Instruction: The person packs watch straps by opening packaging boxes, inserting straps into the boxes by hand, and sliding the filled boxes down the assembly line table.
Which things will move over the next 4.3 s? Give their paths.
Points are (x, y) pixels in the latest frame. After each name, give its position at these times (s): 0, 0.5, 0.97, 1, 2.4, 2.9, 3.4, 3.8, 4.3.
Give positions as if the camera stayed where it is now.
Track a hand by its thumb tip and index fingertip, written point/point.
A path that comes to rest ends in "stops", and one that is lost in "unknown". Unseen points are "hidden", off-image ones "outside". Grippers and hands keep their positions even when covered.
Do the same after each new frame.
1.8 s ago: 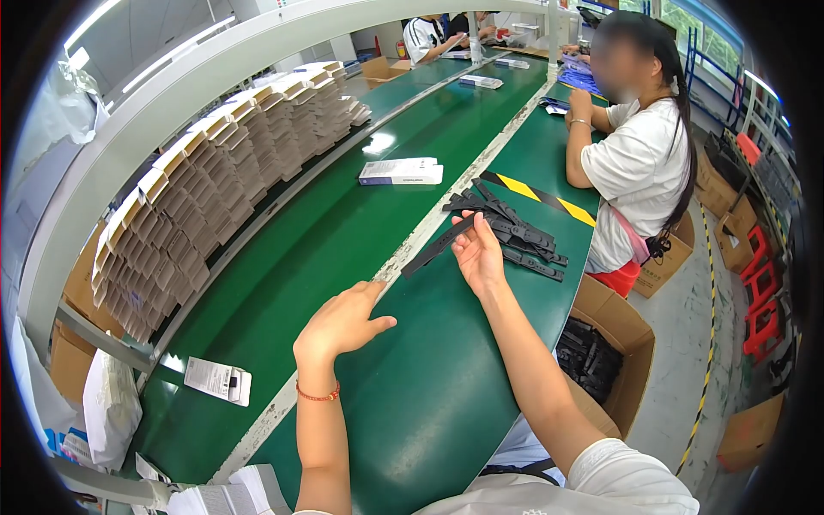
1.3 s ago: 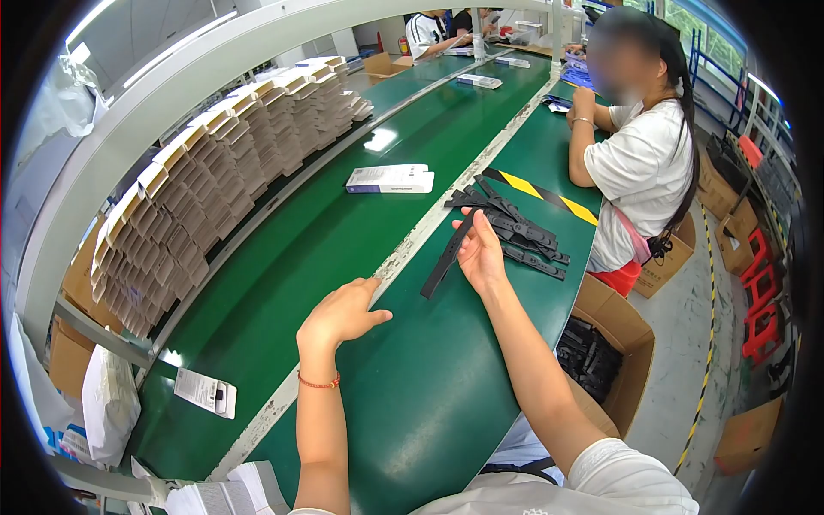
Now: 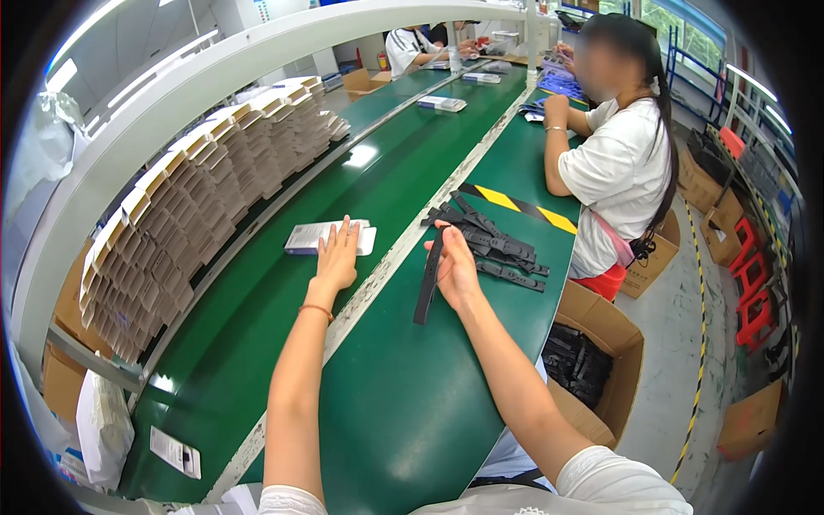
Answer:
white and purple packaging box: (328, 238) (343, 243) (335, 340) (331, 345) (193, 398) stops
black watch strap: (429, 274) (433, 230) (331, 238) (324, 247) hidden hidden hidden hidden hidden
black watch strap: hidden hidden hidden hidden (405, 279) (398, 284) (396, 300) stops
left hand: (343, 265)/(354, 225) (359, 261)/(342, 231) (362, 295)/(334, 263) (357, 296)/(331, 263) (398, 390)/(388, 328) (377, 384)/(361, 327) (378, 385)/(361, 328) outside/(552, 483) outside
right hand: (453, 228)/(440, 222) (482, 213)/(486, 196) (327, 233)/(338, 184) (324, 234)/(331, 186) (400, 271)/(410, 253) (412, 263)/(422, 240) (413, 263)/(414, 248) (407, 265)/(407, 248) (405, 266)/(406, 249)

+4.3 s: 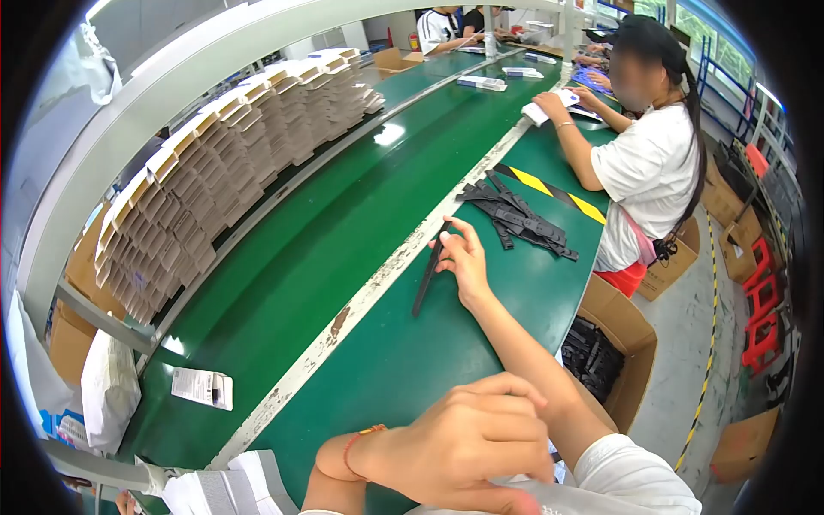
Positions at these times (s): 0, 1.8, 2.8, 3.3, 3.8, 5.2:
left hand: outside/(542, 495) (419, 375)/(396, 311) unknown

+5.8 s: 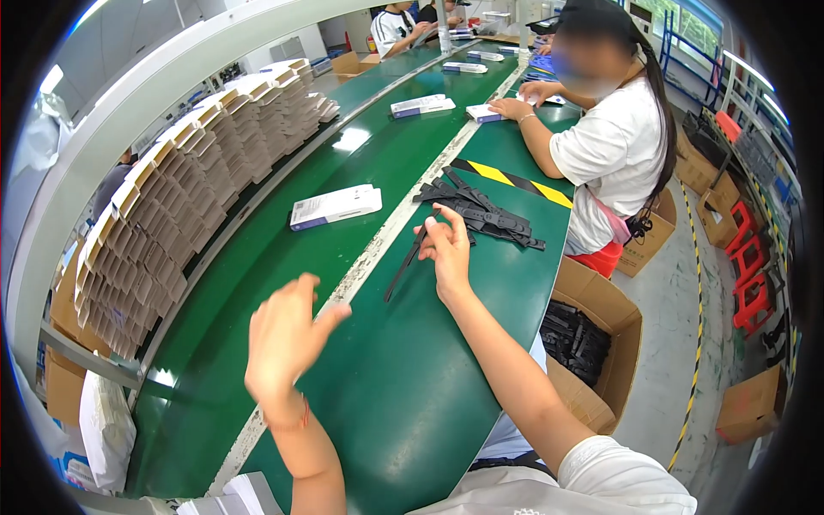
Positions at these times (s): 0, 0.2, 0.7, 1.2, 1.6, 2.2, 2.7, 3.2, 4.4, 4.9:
white and purple packaging box: (335, 206) (335, 206) (339, 218) (287, 481) (302, 473) outside (240, 324) (188, 444) stops
black watch strap: (406, 264) (409, 258) (418, 238) (449, 209) (349, 262) (342, 316) hidden hidden hidden hidden
black watch strap: hidden hidden hidden hidden hidden hidden hidden hidden (410, 274) (375, 285)
left hand: (344, 310)/(316, 281) (367, 248)/(349, 205) (355, 237)/(348, 204) (368, 305)/(348, 236) (401, 354)/(368, 270) (393, 367)/(341, 268) (275, 326)/(269, 279) (396, 336)/(384, 278) (370, 336)/(355, 288) (373, 339)/(356, 292)
right hand: (427, 222)/(430, 209) (435, 217)/(437, 209) (455, 204)/(464, 192) (517, 174)/(542, 112) (355, 251)/(371, 170) (325, 279)/(310, 225) (461, 226)/(466, 215) (462, 233)/(468, 226) (420, 232)/(419, 222) (395, 258)/(386, 245)

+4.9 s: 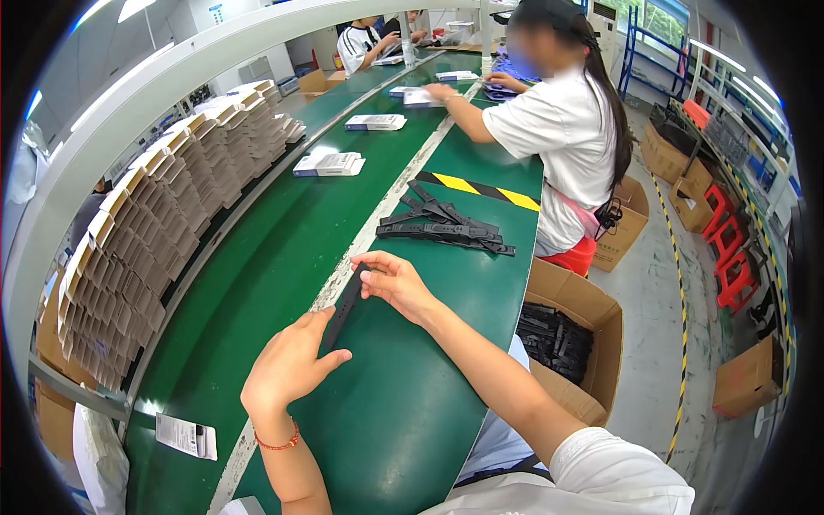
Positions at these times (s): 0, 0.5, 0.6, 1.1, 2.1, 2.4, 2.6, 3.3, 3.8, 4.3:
white and purple packaging box: (328, 165) (328, 165) (328, 165) (328, 165) (284, 214) (276, 223) (283, 220) (388, 407) (230, 365) (188, 414)
black watch strap: (345, 304) (356, 307) (361, 303) (360, 299) (356, 306) (357, 302) (361, 281) (348, 253) hidden hidden
left hand: (346, 357)/(327, 312) (348, 361)/(329, 317) (345, 360)/(325, 318) (340, 360)/(321, 316) (278, 251)/(293, 217) (278, 241)/(291, 210) (287, 236)/(286, 213) (381, 314)/(343, 270) (244, 377)/(239, 326) (372, 353)/(367, 301)
right hand: (363, 276)/(353, 263) (370, 265)/(365, 257) (375, 259)/(369, 253) (373, 258)/(371, 255) (364, 260)/(363, 259) (364, 258)/(363, 257) (378, 242)/(371, 237) (354, 196)/(340, 143) (460, 259)/(459, 233) (476, 253)/(475, 232)

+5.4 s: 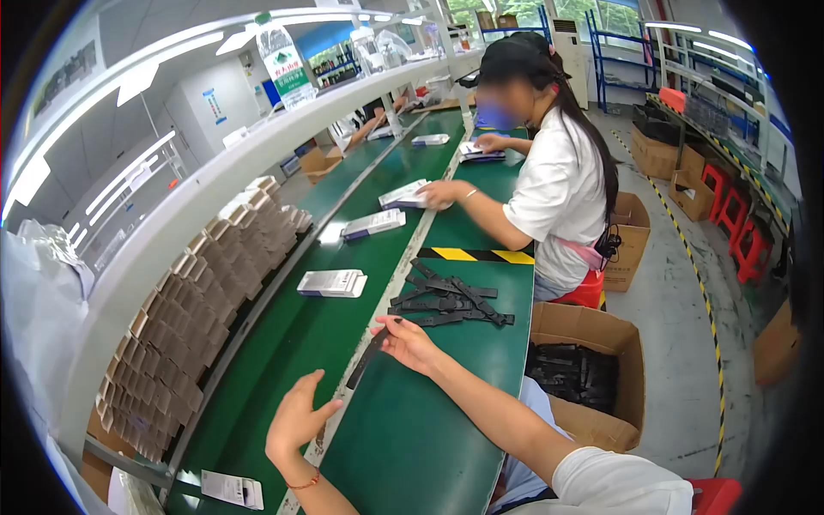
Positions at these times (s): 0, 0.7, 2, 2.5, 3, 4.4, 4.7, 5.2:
white and purple packaging box: (331, 283) (331, 283) (315, 426) (299, 439) (257, 446) outside stops
black watch strap: (368, 354) (395, 362) (291, 355) (311, 398) hidden hidden hidden hidden
white and purple packaging box: (373, 224) (373, 224) (373, 224) (373, 224) (373, 224) (331, 370) (325, 419) (268, 417)
black watch strap: hidden hidden hidden hidden hidden (336, 296) (296, 342) hidden
left hand: (339, 406)/(319, 373) (325, 344)/(328, 310) (356, 402)/(317, 367) (332, 413)/(298, 379) (272, 444)/(264, 415) (350, 360)/(313, 340) (344, 392)/(307, 356) (288, 429)/(266, 390)
right hand: (389, 319)/(378, 319) (380, 321)/(367, 324) (276, 348)/(256, 301) (364, 293)/(359, 283) (458, 321)/(455, 309) (358, 283)/(340, 256) (295, 331)/(277, 288) (462, 318)/(462, 294)

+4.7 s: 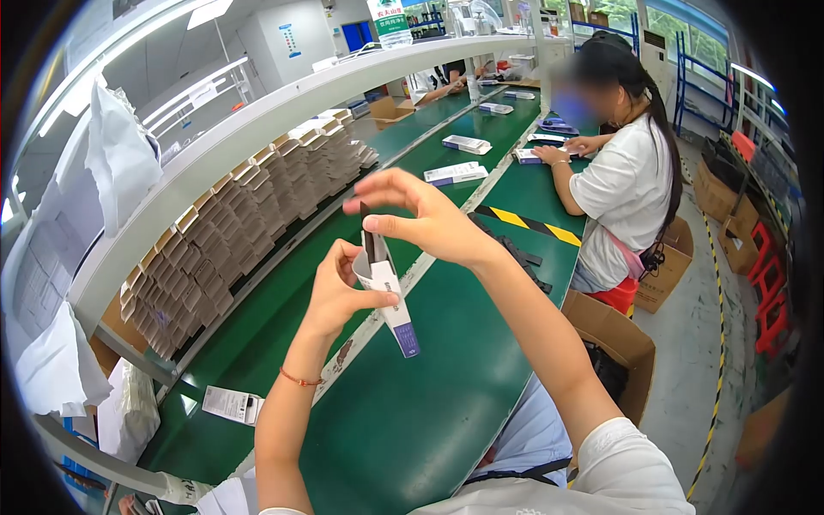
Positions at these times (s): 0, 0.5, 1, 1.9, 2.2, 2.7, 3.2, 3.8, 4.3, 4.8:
white and purple packaging box: (389, 296) (306, 317) (269, 347) stops
white and purple packaging box: (456, 174) (456, 174) (456, 174) (456, 174) (456, 174) (456, 174) (396, 230) (388, 249) (371, 307) (328, 297)
black watch strap: hidden hidden (497, 245) (432, 279) (446, 287) (438, 294) (446, 293) (447, 274) (369, 250) (329, 299)
left hand: (393, 299)/(366, 260) (315, 340)/(305, 297) (410, 316)/(397, 280) (398, 324)/(385, 299) (396, 323)/(383, 300) (395, 321)/(383, 301) (416, 257)/(401, 229) (411, 259)/(384, 240) (395, 304)/(380, 277) (345, 320)/(321, 280)
right hand: (373, 223)/(362, 185) (504, 276)/(510, 254) (518, 260)/(518, 250) (450, 254)/(443, 259) (452, 257)/(447, 259) (446, 256)/(439, 259) (445, 254)/(436, 262) (472, 240)/(460, 244) (364, 241)/(370, 219) (494, 250)/(501, 234)

